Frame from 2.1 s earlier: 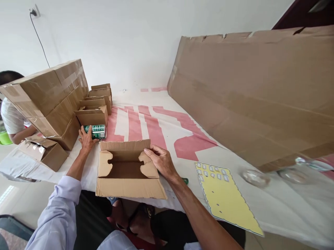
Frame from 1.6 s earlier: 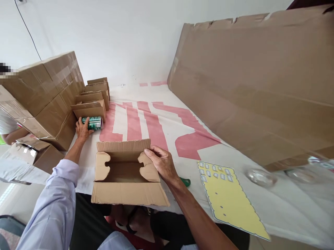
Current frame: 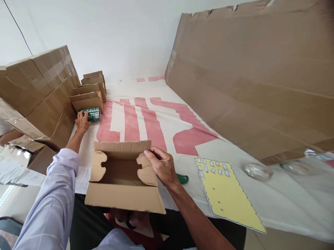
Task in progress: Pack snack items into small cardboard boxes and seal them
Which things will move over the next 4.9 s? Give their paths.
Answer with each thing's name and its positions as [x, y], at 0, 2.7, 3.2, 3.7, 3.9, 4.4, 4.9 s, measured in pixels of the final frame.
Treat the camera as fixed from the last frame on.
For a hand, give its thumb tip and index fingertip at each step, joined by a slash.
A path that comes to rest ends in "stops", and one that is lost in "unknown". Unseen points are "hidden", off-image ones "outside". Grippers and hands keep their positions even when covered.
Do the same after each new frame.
small empty cardboard box: [124, 174] [88, 109] [90, 109] [92, 109] stops
yellow sticker sheet: [228, 192] [228, 192] [228, 192] [228, 192] [228, 192] [222, 178] [214, 167]
left hand: [90, 123]/[90, 112] [94, 120]/[91, 129] unknown
right hand: [143, 151]/[144, 157] [163, 173]/[161, 164] [163, 172]/[161, 164] [163, 169]/[160, 164] [161, 168]/[159, 163] [203, 189]/[207, 177] [202, 183]/[201, 173]

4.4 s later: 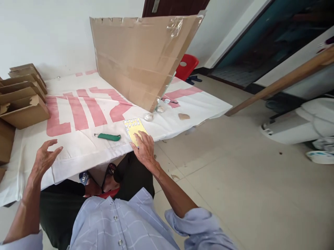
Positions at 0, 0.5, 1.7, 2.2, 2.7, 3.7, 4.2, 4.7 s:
left hand: [63, 147]/[58, 142] [64, 166]/[60, 160] [64, 169]/[58, 165] [67, 168]/[59, 162] [69, 165]/[62, 160] [71, 166]/[64, 161] [67, 174]/[63, 168] [64, 177]/[60, 171]
right hand: [130, 142]/[131, 134] [131, 140]/[130, 134] [142, 134]/[143, 128] [145, 133]/[143, 128] [146, 131]/[145, 129] [146, 132]/[142, 133] [148, 138]/[145, 136] [146, 137]/[141, 136]

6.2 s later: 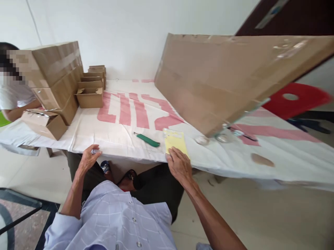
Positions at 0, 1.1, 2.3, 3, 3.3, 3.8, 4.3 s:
small cardboard box with red snack: [44, 124] [51, 126] [109, 134] [110, 138] stops
yellow sticker sheet: [175, 143] [165, 140] stops
left hand: [103, 151]/[101, 147] [39, 117]/[34, 117] [98, 131]/[95, 127] [100, 138]/[95, 127] [100, 138]/[96, 128] [101, 138]/[97, 128] [101, 139]/[98, 131]
right hand: [169, 155]/[166, 150] [142, 143]/[143, 139] [138, 134]/[135, 130] [130, 132]/[130, 129] [128, 123]/[124, 116] [114, 121]/[112, 124] [113, 118]/[119, 120]

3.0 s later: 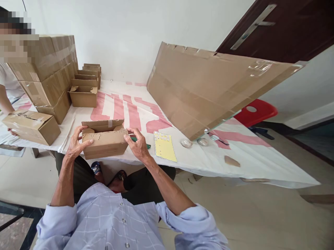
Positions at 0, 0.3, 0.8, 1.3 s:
right hand: [124, 134]/[124, 131] [122, 125]/[118, 118] [109, 123]/[106, 125] [108, 120]/[113, 121]

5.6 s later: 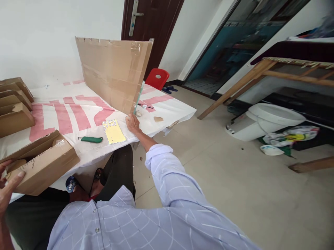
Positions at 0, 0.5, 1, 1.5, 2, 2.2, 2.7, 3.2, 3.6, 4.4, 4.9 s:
small cardboard box with red snack: hidden hidden [41, 166] [47, 170] [46, 172] [46, 173] [46, 177] [46, 174] [49, 172] [41, 175] [50, 171]
right hand: [127, 117]/[126, 117] [126, 105]/[127, 115] [121, 116]/[124, 118] [114, 122]/[116, 122] [60, 161]/[55, 156] [63, 160]/[59, 158] [71, 182]/[72, 182] [65, 167]/[67, 167] [76, 158]/[80, 158] [38, 171]/[37, 174] [47, 164]/[52, 165]

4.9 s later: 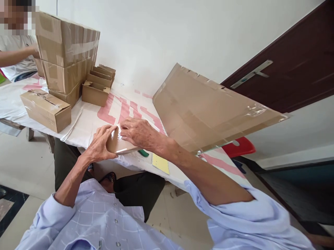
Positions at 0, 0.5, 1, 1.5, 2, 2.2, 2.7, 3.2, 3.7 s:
small cardboard box with red snack: [123, 140] [123, 140] [122, 139] [113, 133] [121, 138] [121, 135] [124, 133] stops
small white label: hidden hidden hidden [138, 136] [130, 148] [130, 151] [129, 156] [132, 162] [132, 163]
left hand: [115, 156]/[120, 127] [115, 155]/[119, 127] [112, 154]/[115, 126] [97, 135]/[94, 125] [121, 155]/[124, 142] [106, 142]/[113, 137] [136, 160]/[128, 167] [140, 167]/[127, 171] [138, 168]/[130, 171]
right hand: [122, 134]/[123, 138] [122, 132]/[120, 137] [119, 128]/[122, 133] [141, 139]/[138, 143] [132, 153]/[127, 154] [132, 156]/[127, 156] [129, 164]/[124, 164] [133, 156]/[131, 162] [129, 159]/[131, 166]

